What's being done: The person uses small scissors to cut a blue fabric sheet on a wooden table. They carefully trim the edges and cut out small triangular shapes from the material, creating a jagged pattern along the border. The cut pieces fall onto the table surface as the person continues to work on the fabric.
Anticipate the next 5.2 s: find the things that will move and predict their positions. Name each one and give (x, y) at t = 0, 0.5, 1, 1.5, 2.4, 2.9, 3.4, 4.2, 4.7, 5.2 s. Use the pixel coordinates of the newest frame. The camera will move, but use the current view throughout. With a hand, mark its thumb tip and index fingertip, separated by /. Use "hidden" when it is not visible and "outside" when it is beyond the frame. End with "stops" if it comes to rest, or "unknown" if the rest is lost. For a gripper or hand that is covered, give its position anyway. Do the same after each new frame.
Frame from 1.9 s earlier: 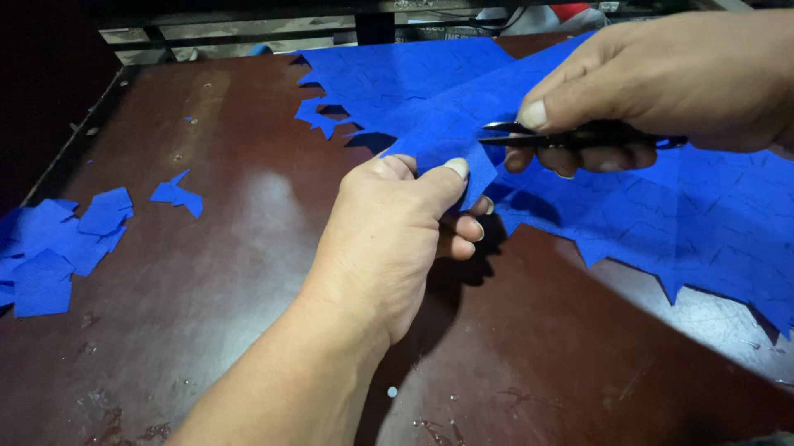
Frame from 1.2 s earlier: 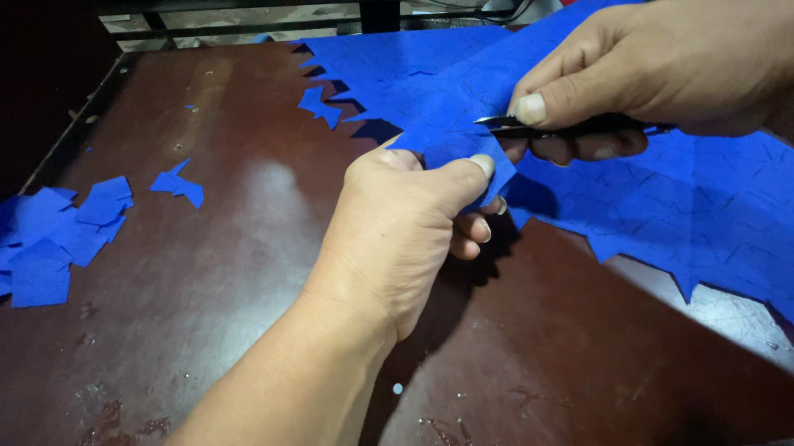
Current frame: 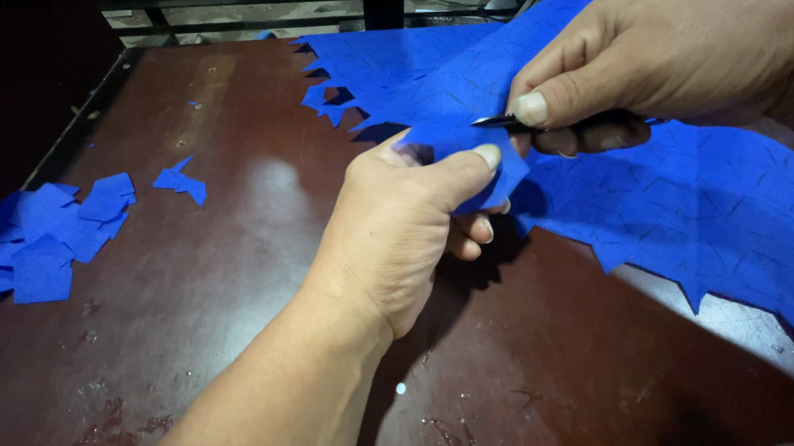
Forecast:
small black scissors: (568, 123) (563, 123) (550, 128) (541, 137) (537, 144) (537, 151) (549, 149) (543, 161) (563, 154) (564, 166)
large blue fabric sheet: (589, 173) (587, 176) (588, 173) (589, 178) (590, 192) (596, 195) (597, 204) (605, 101) stops
small blue fabric piece: hidden hidden hidden hidden hidden hidden hidden (505, 197) (475, 142) (468, 109)
left hand: (492, 150)/(497, 157) (491, 153)/(472, 160) (490, 152)/(472, 163) (496, 161)/(480, 165) (508, 164)/(475, 160) (525, 182)/(510, 186) (524, 176)/(498, 187) (526, 182)/(515, 179) (497, 161)/(481, 170) (471, 123)/(439, 124)
right hand: (516, 116)/(522, 158) (508, 121)/(546, 158) (501, 127)/(546, 158) (488, 134)/(540, 165) (480, 141)/(524, 175) (485, 147)/(528, 184) (500, 139)/(529, 180) (513, 127)/(530, 175) (567, 89)/(515, 135) (565, 94)/(535, 123)

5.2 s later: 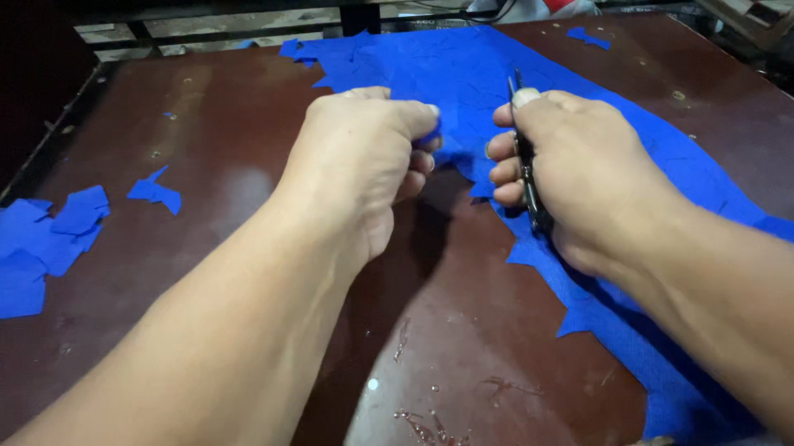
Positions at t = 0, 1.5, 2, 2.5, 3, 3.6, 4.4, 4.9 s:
small black scissors: (527, 161) (522, 171) (519, 176) (518, 177) (522, 174) (520, 173) (542, 139) (527, 170)
small blue fabric piece: (428, 109) (439, 117) (435, 119) (434, 115) (443, 119) (441, 112) (451, 132) (421, 103)
left hand: (433, 122)/(400, 124) (443, 130)/(425, 140) (447, 136)/(425, 137) (452, 130)/(409, 145) (461, 138)/(436, 143) (453, 127)/(424, 147) (460, 153)/(441, 157) (424, 105)/(402, 120)
right hand: (523, 91)/(497, 120) (505, 109)/(480, 132) (506, 117)/(474, 148) (505, 115)/(477, 148) (511, 111)/(493, 160) (507, 110)/(494, 154) (490, 138)/(500, 117) (511, 110)/(467, 131)

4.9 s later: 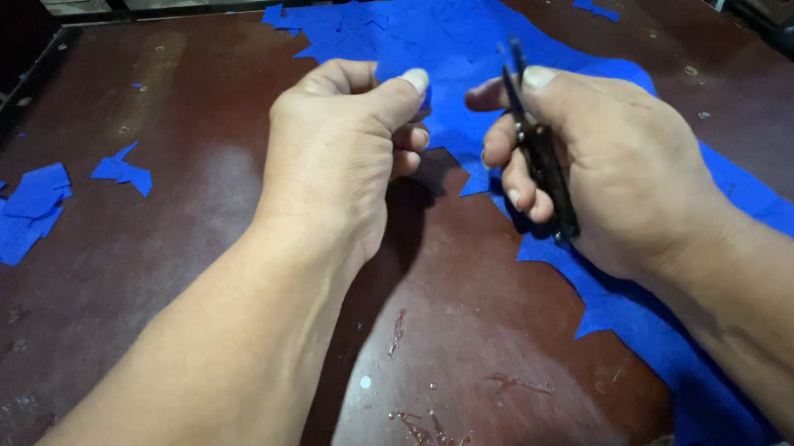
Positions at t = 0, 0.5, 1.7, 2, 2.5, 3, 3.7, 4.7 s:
small black scissors: (536, 146) (495, 153) (504, 150) stops
small blue fabric piece: (419, 69) (409, 58) (440, 69) (440, 69) (441, 67) (440, 67) (443, 72) (417, 72)
left hand: (422, 72)/(397, 89) (410, 59)/(391, 77) (445, 77)/(417, 93) (444, 77)/(418, 91) (447, 77)/(421, 96) (445, 78)/(413, 95) (449, 90)/(412, 97) (421, 79)/(395, 94)
right hand: (521, 77)/(470, 103) (479, 106)/(452, 150) (485, 92)/(467, 135) (487, 87)/(467, 136) (486, 87)/(466, 135) (485, 92)/(467, 135) stops

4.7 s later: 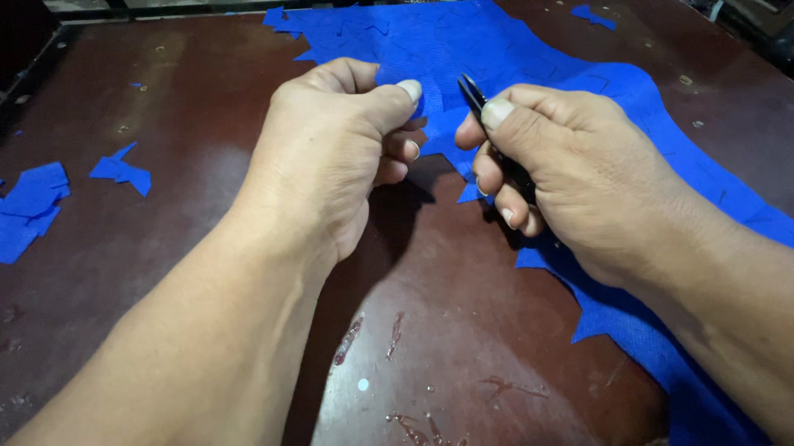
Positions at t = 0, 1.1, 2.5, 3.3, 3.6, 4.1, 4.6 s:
small black scissors: (504, 155) (492, 165) (488, 155) (507, 162) (505, 165) (491, 153) (505, 163)
small blue fabric piece: (417, 77) (426, 82) (436, 78) (443, 73) (449, 76) (449, 81) (423, 87)
left hand: (420, 84)/(395, 99) (418, 84)/(399, 68) (419, 87)/(406, 74) (438, 85)/(414, 86) (442, 95)/(424, 92) (432, 98)/(425, 89) (408, 119)/(397, 75)
right hand: (485, 100)/(465, 142) (474, 118)/(446, 163) (475, 111)/(451, 155) (482, 103)/(476, 163) (480, 106)/(478, 169) (480, 114)/(459, 156) (482, 102)/(454, 147)

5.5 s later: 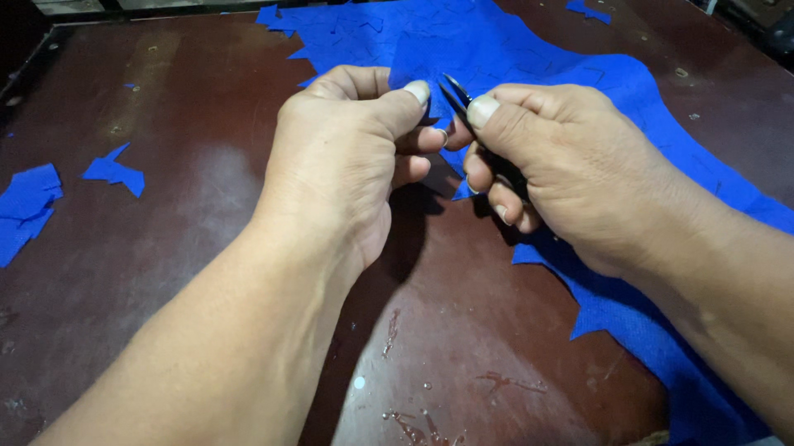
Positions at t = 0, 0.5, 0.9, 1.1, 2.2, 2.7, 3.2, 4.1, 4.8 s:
small black scissors: (496, 157) (499, 153) (497, 155) (495, 155) (485, 142) (502, 155) (495, 159) stops
small blue fabric piece: (427, 74) (424, 75) (435, 72) (432, 73) (438, 79) (423, 80) (429, 95) (419, 103) (418, 100)
left hand: (427, 81)/(414, 86) (421, 87)/(405, 100) (435, 85)/(424, 95) (445, 86)/(429, 104) (453, 92)/(437, 104) (403, 106)/(410, 91) (419, 81)/(410, 88) (403, 94)/(400, 80) (404, 78)/(397, 91)
right hand: (473, 99)/(443, 139) (475, 96)/(456, 136) (471, 99)/(448, 141) (470, 100)/(452, 144) (465, 104)/(474, 155) (478, 94)/(450, 138) (469, 102)/(440, 147) stops

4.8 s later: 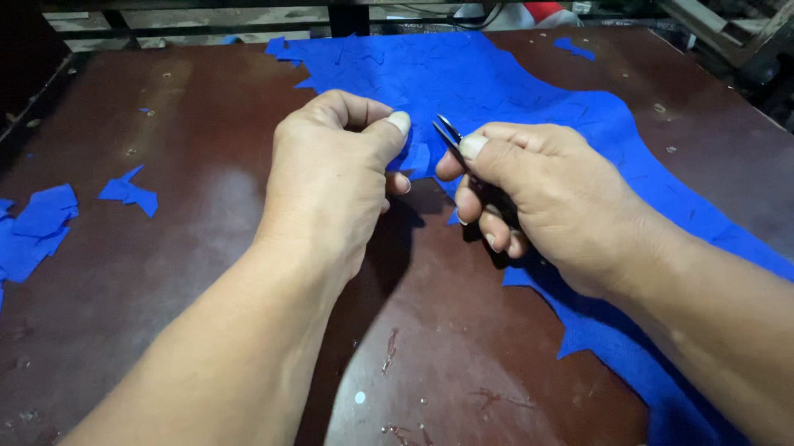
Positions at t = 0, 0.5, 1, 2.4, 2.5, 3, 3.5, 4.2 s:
small blue fabric piece: (418, 134) (419, 132) (413, 127) (422, 131) (416, 133) (429, 141) (425, 135) (437, 143)
left hand: (405, 114)/(399, 125) (405, 117)/(397, 120) (400, 114)/(397, 112) (406, 116)/(411, 111) (398, 115)/(404, 114) (420, 119)/(425, 123) (409, 105)/(411, 109) (429, 123)/(431, 124)
right hand: (465, 136)/(442, 174) (469, 134)/(444, 172) (464, 139)/(441, 177) (467, 153)/(438, 186) (471, 158)/(436, 189) (467, 146)/(461, 196) (469, 147)/(447, 188) (469, 138)/(464, 198)

